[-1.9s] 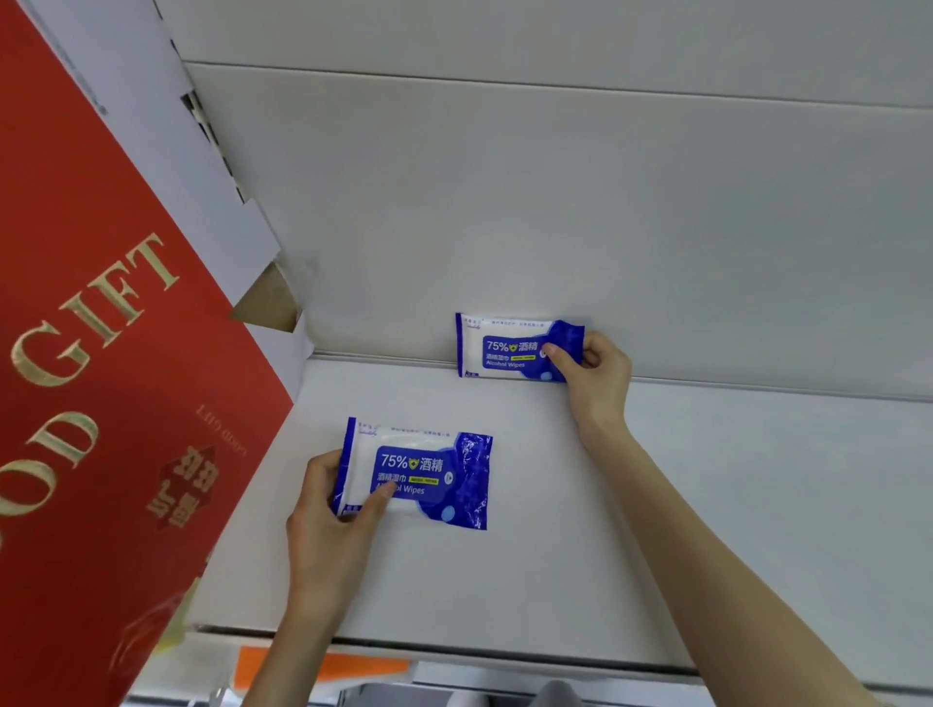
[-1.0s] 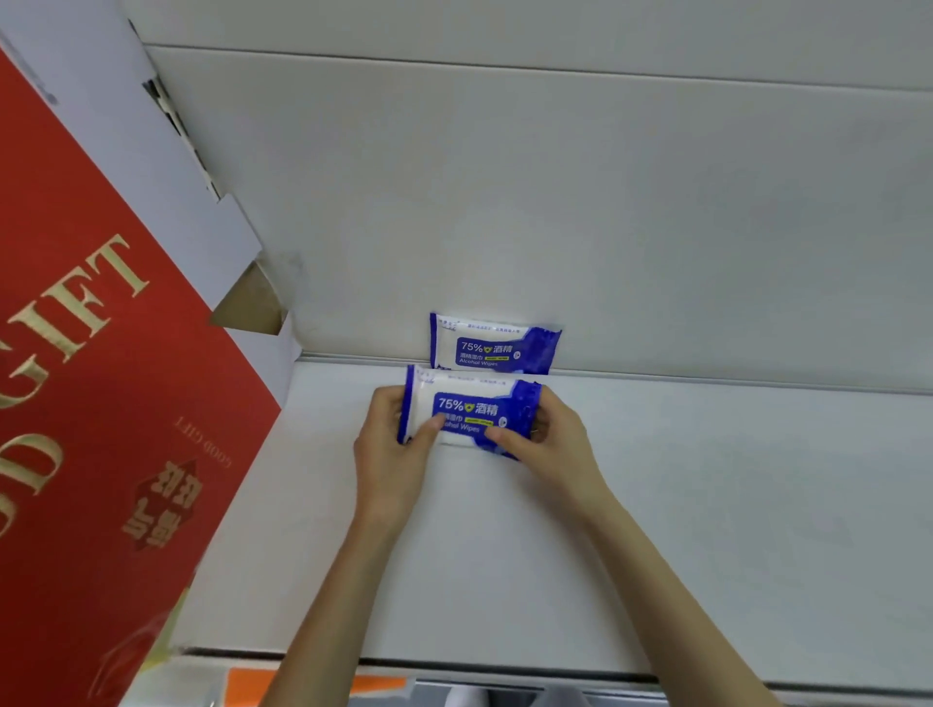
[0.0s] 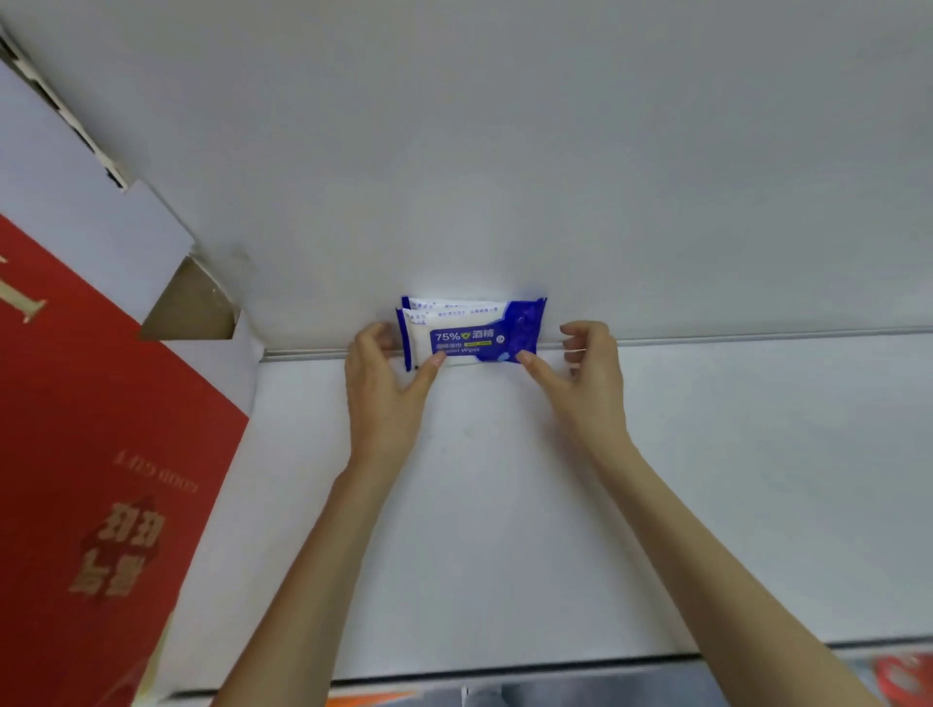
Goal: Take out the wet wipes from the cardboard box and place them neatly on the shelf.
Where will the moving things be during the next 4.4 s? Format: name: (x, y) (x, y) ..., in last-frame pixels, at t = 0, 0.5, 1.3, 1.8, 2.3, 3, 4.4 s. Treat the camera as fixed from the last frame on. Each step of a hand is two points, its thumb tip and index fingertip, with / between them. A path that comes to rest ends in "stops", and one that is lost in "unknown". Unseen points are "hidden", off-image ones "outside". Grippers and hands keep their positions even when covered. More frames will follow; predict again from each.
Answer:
left hand: (439, 354)/(394, 328) (738, 678)/(636, 553) outside outside outside outside outside
right hand: (520, 353)/(560, 329) (811, 663)/(815, 540) outside outside outside outside outside

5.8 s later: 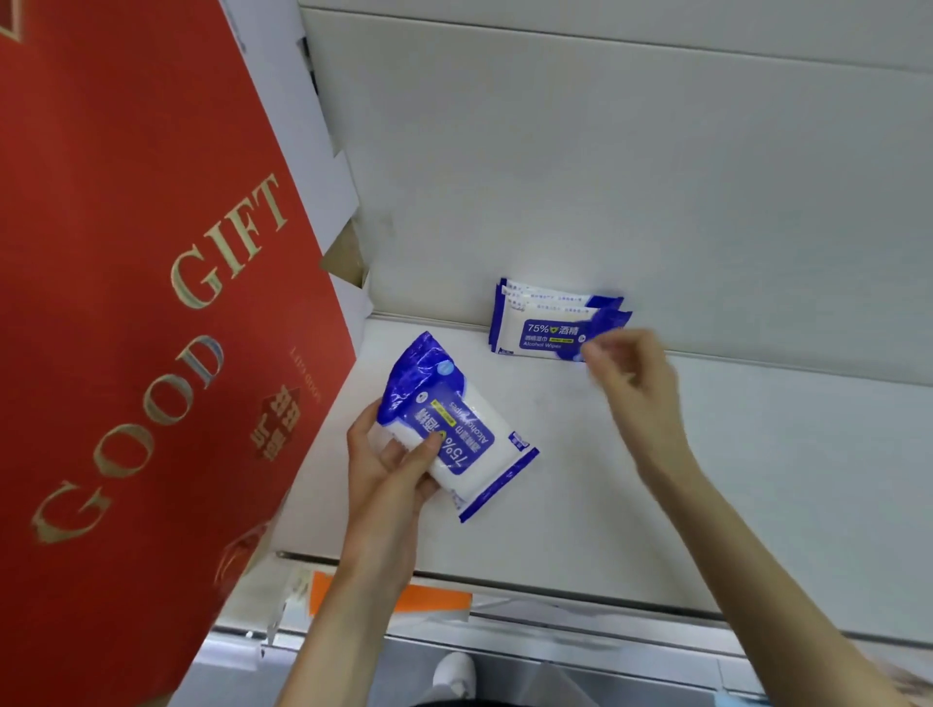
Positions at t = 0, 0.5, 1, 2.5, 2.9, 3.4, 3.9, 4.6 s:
blue and white alcohol wipes pack: (455, 426) (533, 448) (548, 397) hidden hidden hidden hidden hidden
left hand: (443, 435)/(402, 390) (520, 428)/(518, 415) (509, 389)/(506, 366) outside outside outside outside outside
right hand: (587, 346)/(598, 343) (553, 414)/(550, 385) (568, 410)/(586, 384) outside outside outside outside outside

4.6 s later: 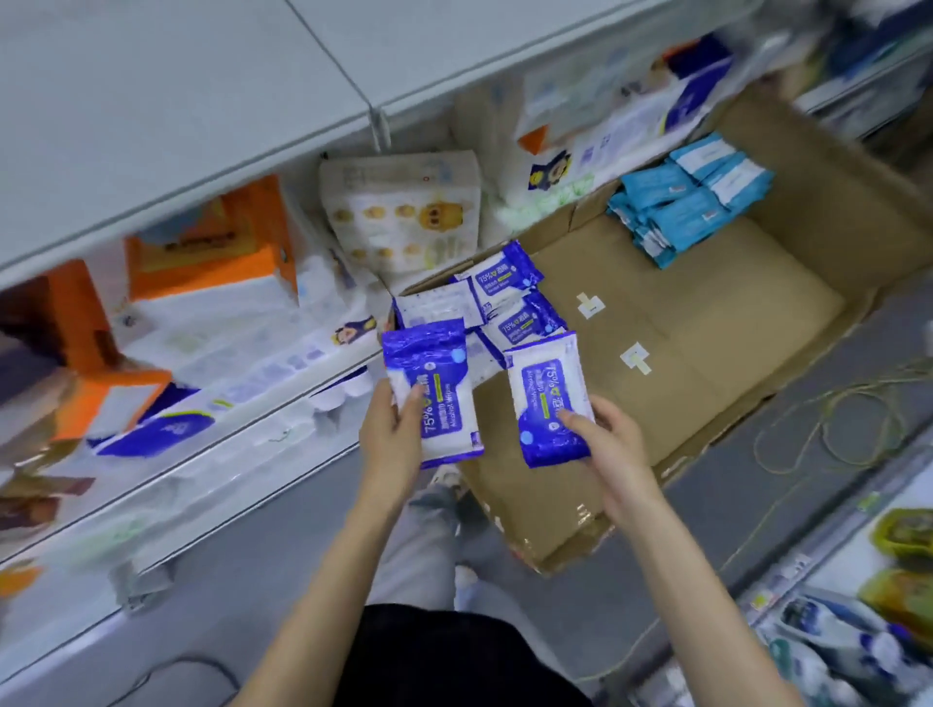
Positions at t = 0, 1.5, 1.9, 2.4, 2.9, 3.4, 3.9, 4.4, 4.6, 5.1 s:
blue and white alcohol wipes pack: (550, 398) outside outside outside stops
blue and white alcohol wipes pack: (433, 394) outside outside outside outside outside outside stops
blue and white alcohol wipes pack: hidden hidden hidden hidden hidden hidden (444, 370) (444, 370) (444, 370) (470, 359)
left hand: (417, 385)/(421, 381) outside outside outside outside outside outside (148, 473)/(129, 419) (353, 433)/(323, 398) (485, 361)/(467, 340)
right hand: (558, 414)/(557, 400) outside outside outside outside outside outside (292, 422)/(312, 360) (443, 400)/(458, 363) (519, 339)/(532, 338)

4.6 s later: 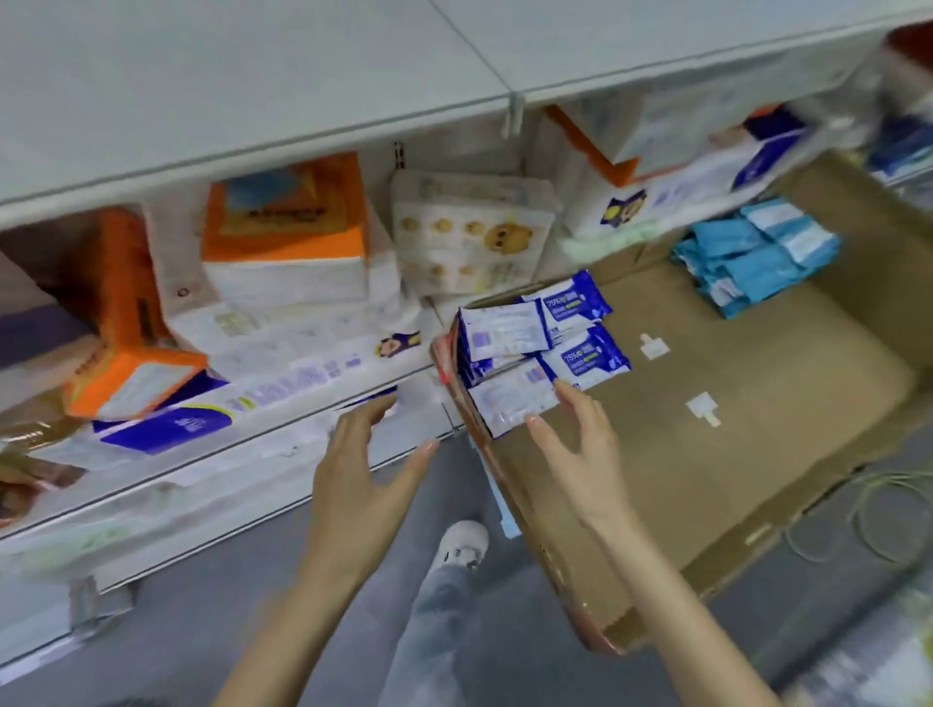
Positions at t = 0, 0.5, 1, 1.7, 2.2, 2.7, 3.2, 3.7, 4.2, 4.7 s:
blue and white alcohol wipes pack: (586, 359) (586, 355) (591, 352) (609, 415) (82, 462) outside outside outside outside outside
blue and white alcohol wipes pack: (513, 396) (530, 384) (531, 412) (492, 416) outside outside outside outside outside outside
left hand: (442, 439)/(405, 395) (550, 388)/(529, 364) (535, 409)/(519, 374) (503, 390)/(511, 384) outside/(36, 416) unknown
right hand: (529, 418)/(547, 378) (582, 370)/(594, 372) (583, 357)/(582, 369) (618, 429)/(605, 409) (152, 483)/(138, 437) outside outside outside outside outside

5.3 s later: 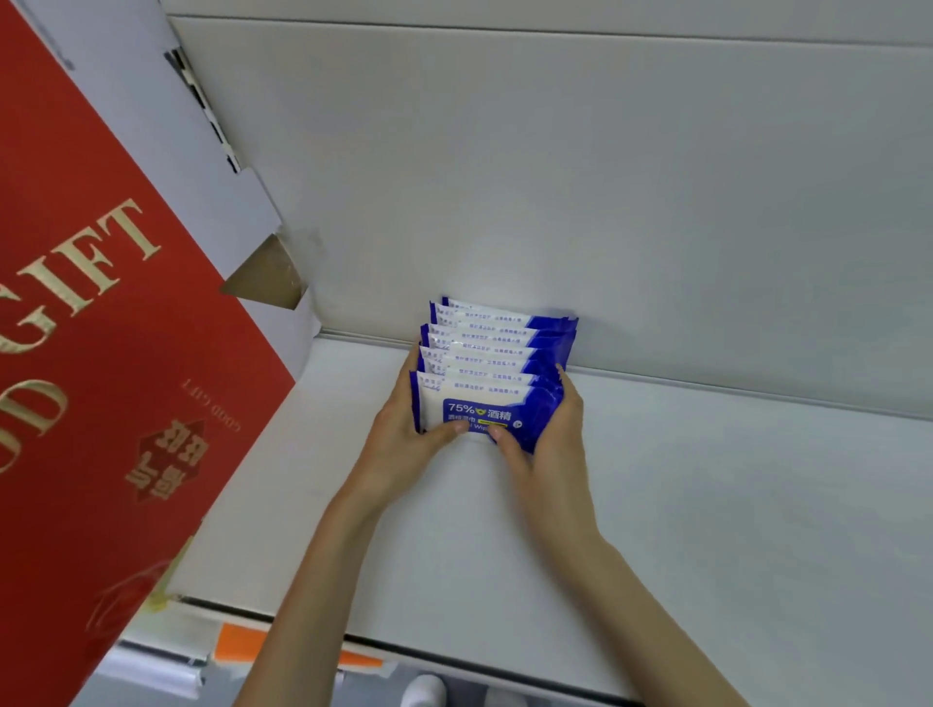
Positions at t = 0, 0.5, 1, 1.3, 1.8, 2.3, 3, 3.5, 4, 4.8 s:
left hand: (476, 423)/(437, 343) (460, 417)/(405, 331) (468, 526)/(405, 436) outside outside outside outside outside outside unknown
right hand: (494, 424)/(547, 364) (490, 417)/(566, 350) (587, 574)/(646, 487) outside outside outside outside outside outside unknown

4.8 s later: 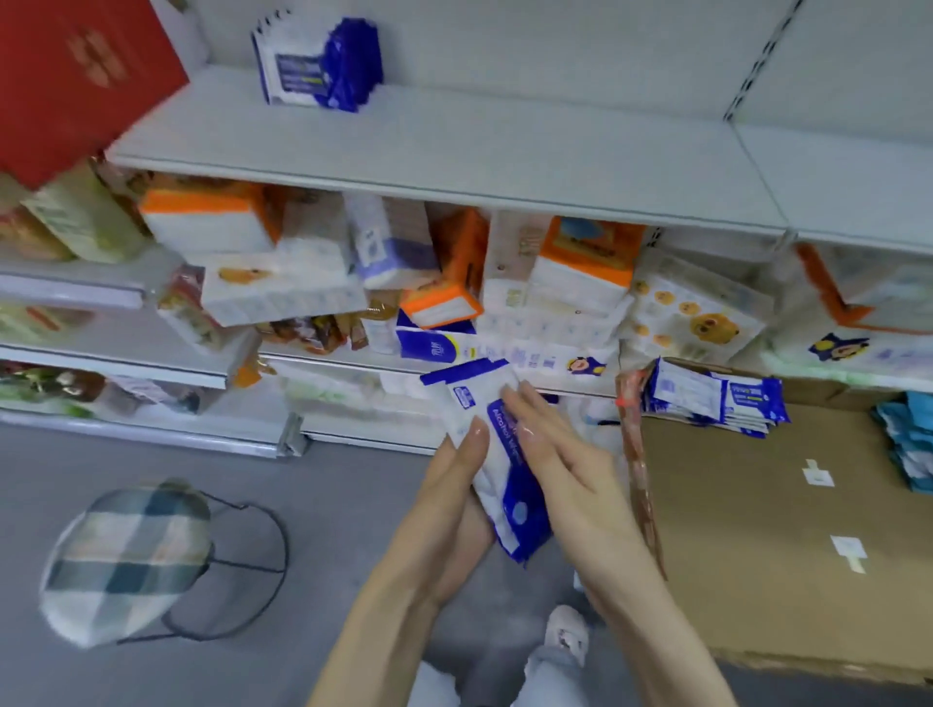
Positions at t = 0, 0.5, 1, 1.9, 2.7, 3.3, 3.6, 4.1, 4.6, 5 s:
blue and white alcohol wipes pack: (503, 459) (314, 359) (323, 168) (326, 95) (320, 75) (320, 75) (320, 75) hidden hidden hidden
blue and white alcohol wipes pack: (464, 423) (175, 293) (218, 156) (177, 94) (298, 77) (303, 74) (294, 59) hidden hidden hidden
left hand: (502, 416)/(520, 391) (251, 309)/(276, 294) (208, 118)/(251, 132) (163, 89)/(151, 86) (295, 108)/(272, 87) (292, 97)/(260, 68) (304, 97)/(271, 59) (543, 311)/(533, 272) (669, 400)/(654, 369) (709, 384)/(693, 366)
right hand: (513, 426)/(501, 380) (320, 358)/(339, 327) (326, 158)/(330, 142) (331, 89)/(325, 64) (356, 69)/(365, 69) (336, 96)/(371, 76) (376, 113)/(409, 89) (622, 345)/(666, 319) (746, 452)/(769, 445) (769, 426)/(765, 430)

